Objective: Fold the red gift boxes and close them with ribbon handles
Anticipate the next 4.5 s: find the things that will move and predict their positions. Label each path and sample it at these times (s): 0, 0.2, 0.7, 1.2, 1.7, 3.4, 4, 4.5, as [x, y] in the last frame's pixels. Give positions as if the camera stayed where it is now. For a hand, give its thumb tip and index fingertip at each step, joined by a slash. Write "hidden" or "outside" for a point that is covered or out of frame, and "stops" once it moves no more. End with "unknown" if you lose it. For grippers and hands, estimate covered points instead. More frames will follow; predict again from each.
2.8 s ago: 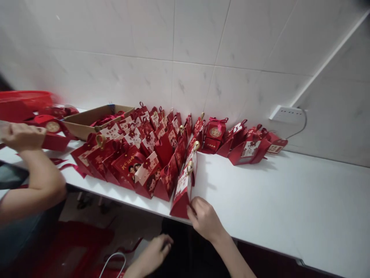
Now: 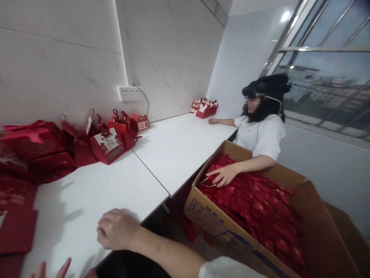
red gift box with wedding couple print and gold ribbon handle: [16, 236] [16, 236] [16, 236] [16, 236] outside [172, 241] [152, 247] [132, 252]
right hand: [98, 231]/[100, 229] [90, 236]/[94, 231] [161, 181]/[161, 182] [110, 239]/[99, 249] [100, 241]/[100, 246] unknown

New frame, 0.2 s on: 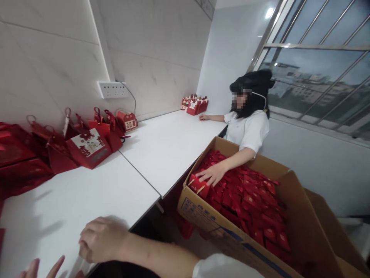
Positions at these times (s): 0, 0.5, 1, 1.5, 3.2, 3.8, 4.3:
red gift box with wedding couple print and gold ribbon handle: outside outside outside outside [163, 248] [140, 258] [117, 269]
right hand: [70, 254]/[75, 247] [151, 185]/[151, 186] [94, 254]/[81, 267] [82, 259]/[82, 264] unknown

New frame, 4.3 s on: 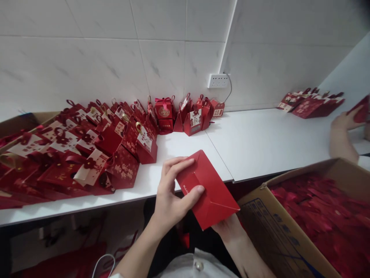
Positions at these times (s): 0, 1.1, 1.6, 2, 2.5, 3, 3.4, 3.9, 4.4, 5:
red gift box with wedding couple print and gold ribbon handle: [207, 190] [210, 221] [238, 209] [223, 209] [196, 189] [195, 200] [196, 200] [196, 197] [200, 203] [202, 206]
left hand: [202, 185]/[193, 162] [188, 156]/[191, 158] [207, 150]/[208, 157] [201, 149]/[201, 155] [206, 148]/[207, 150] [202, 145]/[204, 146] [204, 147]/[205, 149] [204, 145]/[203, 147] [205, 148]/[206, 150] [206, 169]/[205, 158]
right hand: [216, 181]/[193, 173] [211, 188]/[197, 180] unknown

